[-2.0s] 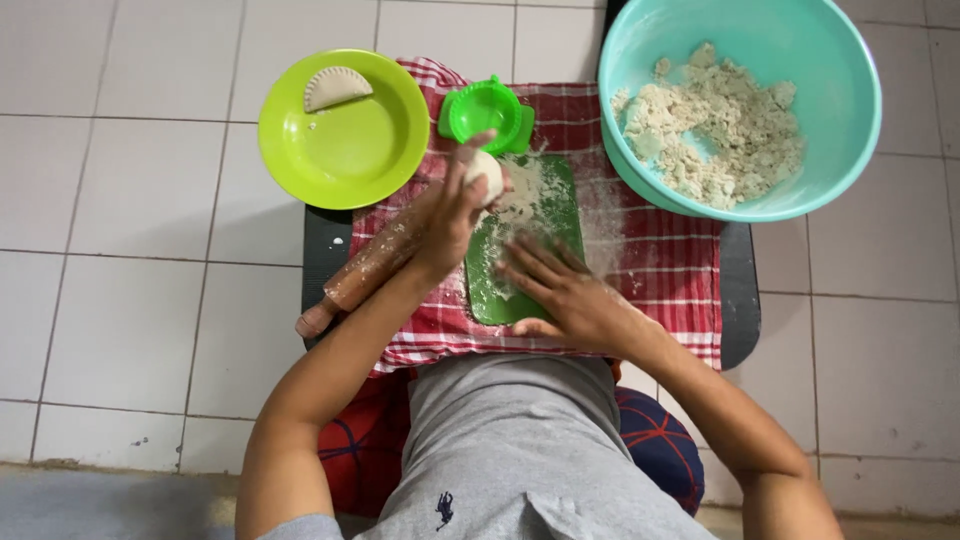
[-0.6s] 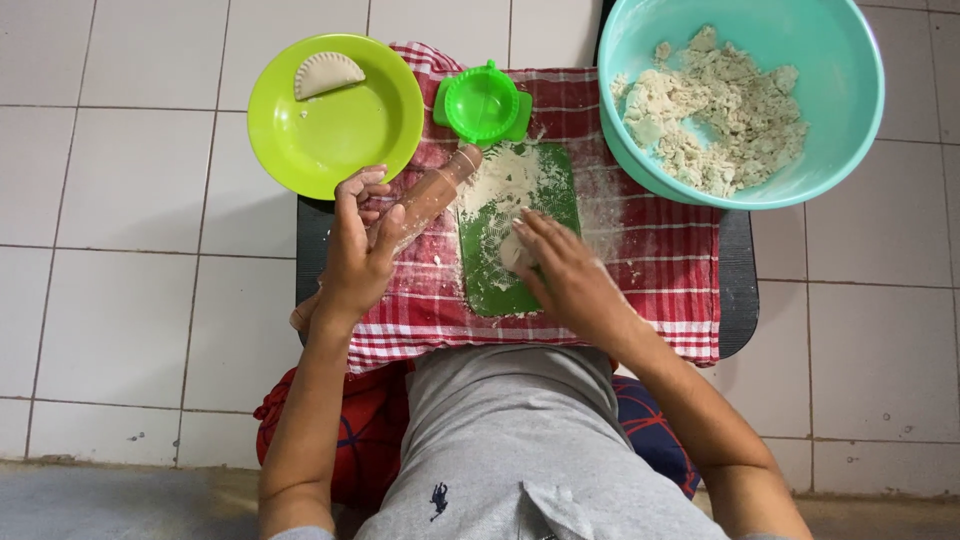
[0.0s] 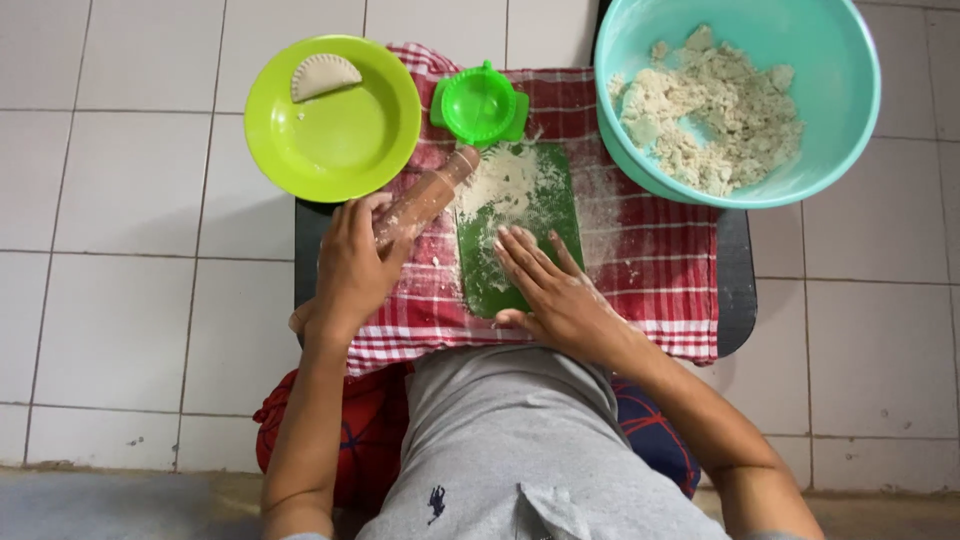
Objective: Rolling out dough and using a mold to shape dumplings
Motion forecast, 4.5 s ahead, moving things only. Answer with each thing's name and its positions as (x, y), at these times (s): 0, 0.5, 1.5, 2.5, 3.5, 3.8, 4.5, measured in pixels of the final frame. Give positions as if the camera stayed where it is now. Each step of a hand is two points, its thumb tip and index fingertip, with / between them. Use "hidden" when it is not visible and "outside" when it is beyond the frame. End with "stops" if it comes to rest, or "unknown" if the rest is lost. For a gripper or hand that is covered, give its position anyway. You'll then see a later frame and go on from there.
wooden rolling pin: (390, 234) (456, 242) (505, 224) (519, 245) (512, 253) (518, 273) (516, 269)
left hand: (410, 241)/(388, 197) (471, 267)/(473, 216) (472, 196)/(469, 191) (509, 245)/(491, 206) (467, 203)/(472, 188) (483, 243)/(488, 228) (463, 229)/(470, 219)
right hand: (494, 322)/(492, 250) (542, 262)/(565, 205) (553, 234)/(562, 191) (548, 259)/(556, 220) (567, 215)/(560, 206) (554, 265)/(556, 248) (568, 243)/(557, 234)

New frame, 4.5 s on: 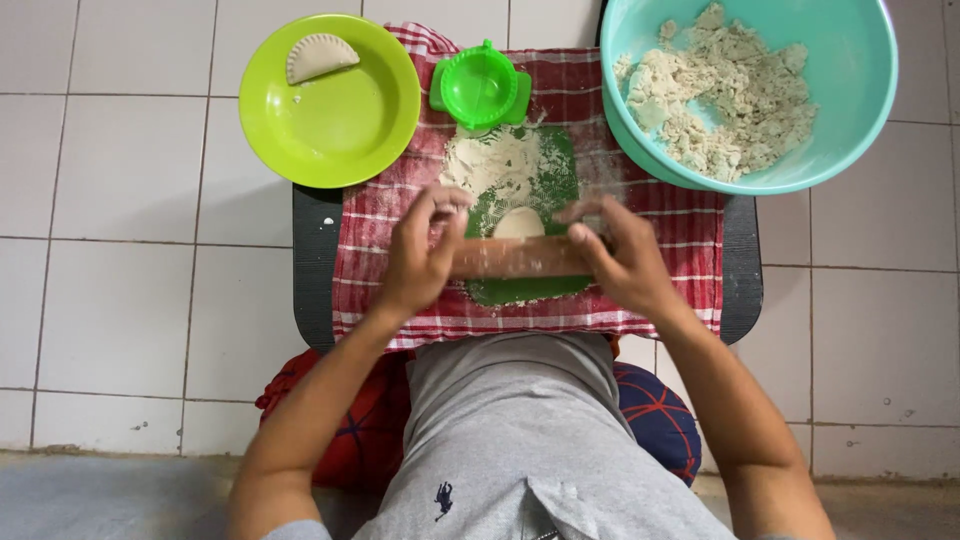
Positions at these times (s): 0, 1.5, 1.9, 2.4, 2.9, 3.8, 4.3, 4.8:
wooden rolling pin: (518, 258) (513, 202) (512, 197) (515, 215) (519, 251) (525, 269) (524, 253) (527, 251)
left hand: (462, 216)/(469, 205) (482, 132)/(488, 125) (476, 127)/(482, 126) (466, 152)/(477, 155) (463, 224)/(473, 219) (498, 256)/(480, 216) (507, 230)/(470, 166) (527, 229)/(512, 172)
right hand: (570, 230)/(558, 221) (540, 145)/(536, 164) (542, 140)/(525, 141) (580, 148)/(547, 158) (622, 196)/(577, 205) (555, 253)/(551, 229) (552, 217)/(560, 179) (529, 233)/(539, 185)

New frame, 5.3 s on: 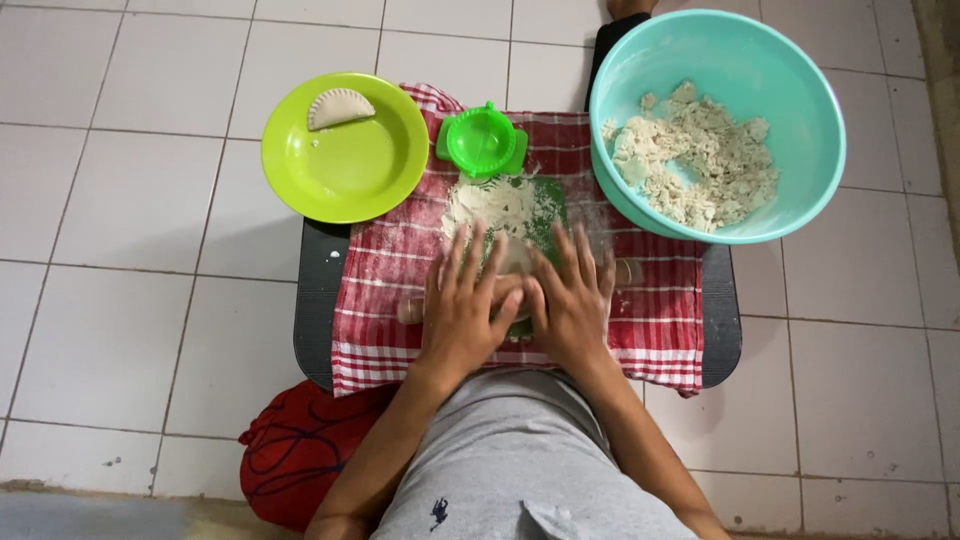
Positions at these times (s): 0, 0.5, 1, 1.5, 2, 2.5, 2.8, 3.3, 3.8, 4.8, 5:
wooden rolling pin: (519, 293) (523, 300) (524, 300) (524, 293) (526, 277) (525, 273) (526, 258) (526, 274) (526, 232) (522, 314) (524, 324)
left hand: (522, 293)/(504, 234) (521, 291)/(499, 226) (523, 309)/(514, 273) (522, 291)/(508, 274) (519, 252)/(499, 239) (520, 247)/(495, 234) (513, 216)/(491, 202) (522, 264)/(499, 219) (519, 176)/(507, 130) (495, 334)/(495, 303) (490, 355)/(491, 318)
right hand: (523, 281)/(525, 249) (522, 317)/(532, 268) (528, 310)/(536, 277) (526, 298)/(537, 273) (525, 272)/(538, 261) (525, 274)/(534, 249) (532, 234)/(538, 214) (524, 280)/(533, 240) (534, 190)/(530, 177) (548, 326)/(551, 290) (545, 344)/(553, 305)

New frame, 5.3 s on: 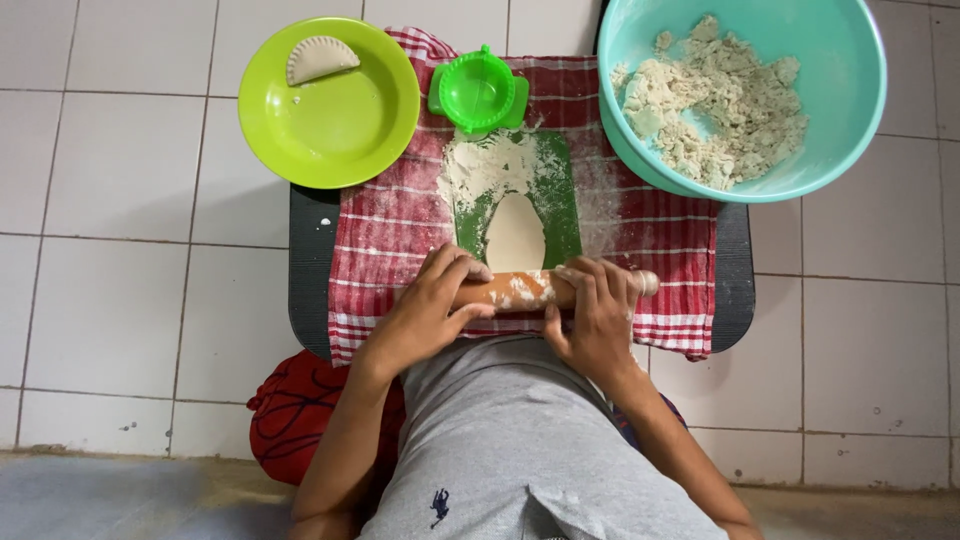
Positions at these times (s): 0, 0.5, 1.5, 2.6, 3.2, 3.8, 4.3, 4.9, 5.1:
wooden rolling pin: (525, 291) (518, 258) (399, 223) (399, 226) (399, 226) (399, 226) (469, 233) (526, 231) (525, 231)
smooth piece of dough: (514, 240) (514, 240) (515, 243) (532, 254) (521, 245) stops
left hand: (490, 318)/(487, 281) (497, 238)/(486, 221) (414, 246)/(374, 215) (525, 247)/(541, 211) (501, 276)/(500, 211) (447, 242)/(417, 190) (472, 260)/(461, 209) (507, 217)/(502, 203) (503, 213)/(498, 200)
right hand: (548, 310)/(560, 273) (532, 270)/(549, 234) (520, 238)/(546, 201) (519, 294)/(551, 219) (547, 277)/(561, 216) (522, 290)/(542, 223) (563, 248)/(598, 198) (542, 232)/(553, 194) (544, 232)/(548, 196)

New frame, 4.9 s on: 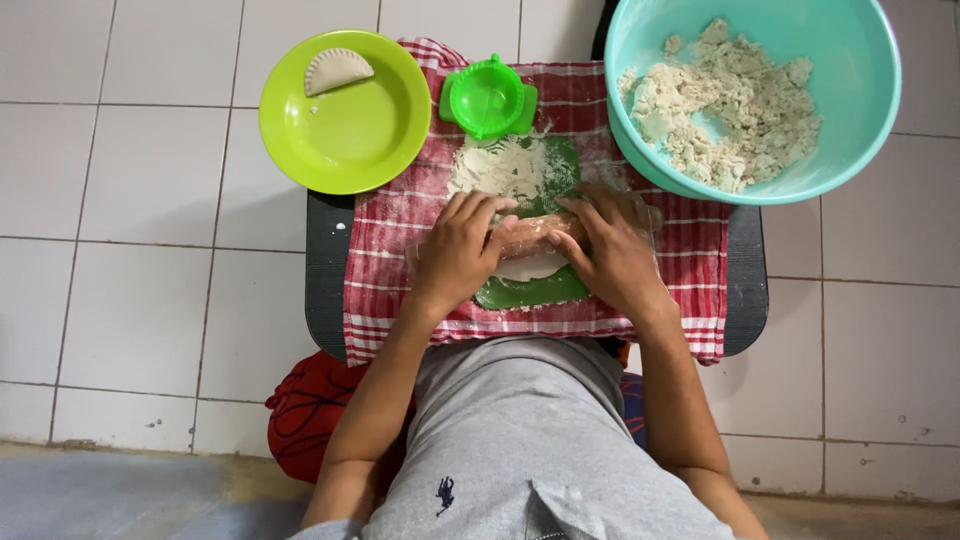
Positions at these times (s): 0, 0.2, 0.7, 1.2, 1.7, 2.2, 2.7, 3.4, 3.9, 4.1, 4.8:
wooden rolling pin: (534, 235) (533, 235) (532, 255) (532, 251) (534, 258) (532, 264) (532, 251) (528, 222) (529, 230) (532, 252) (532, 275)
left hand: (515, 222)/(510, 209) (510, 218)/(507, 206) (503, 246)/(502, 220) (509, 244)/(507, 227) (515, 259)/(508, 217) (522, 272)/(513, 223) (500, 234)/(497, 185) (500, 182)/(485, 138) (492, 199)/(482, 158) (489, 237)/(479, 191) (497, 264)/(489, 228)
right hand: (550, 237)/(561, 200) (551, 236)/(556, 201) (552, 276)/(568, 225) (549, 270)/(566, 223) (559, 278)/(568, 218) (566, 279)/(569, 224) (568, 251)/(569, 202) (555, 192)/(556, 172) (568, 205)/(557, 173) (574, 253)/(570, 213) (564, 300)/(594, 259)

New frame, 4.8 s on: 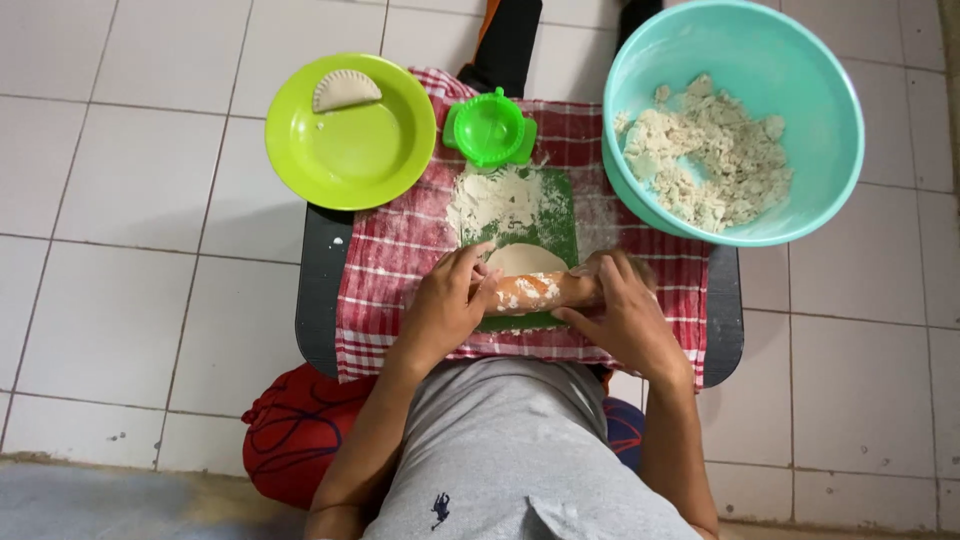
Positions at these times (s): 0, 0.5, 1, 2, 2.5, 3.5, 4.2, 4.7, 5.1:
wooden rolling pin: (530, 293) (531, 309) (531, 316) (529, 299) (529, 277) (529, 263) (527, 245) (527, 232) (522, 267)
left hand: (497, 280)/(490, 245) (505, 328)/(509, 279) (494, 342)/(505, 290) (488, 269)/(482, 241) (494, 233)/(484, 214) (492, 219)/(485, 211) (493, 190)/(487, 192) (493, 171)/(483, 176) (491, 229)/(486, 221)
right hand: (559, 318)/(589, 280) (571, 332)/(581, 285) (577, 347)/(590, 301) (575, 300)/(576, 279) (566, 252)/(578, 219) (568, 231)/(574, 217) (574, 205)/(551, 197) (574, 174)/(554, 173) (573, 233)/(562, 228)

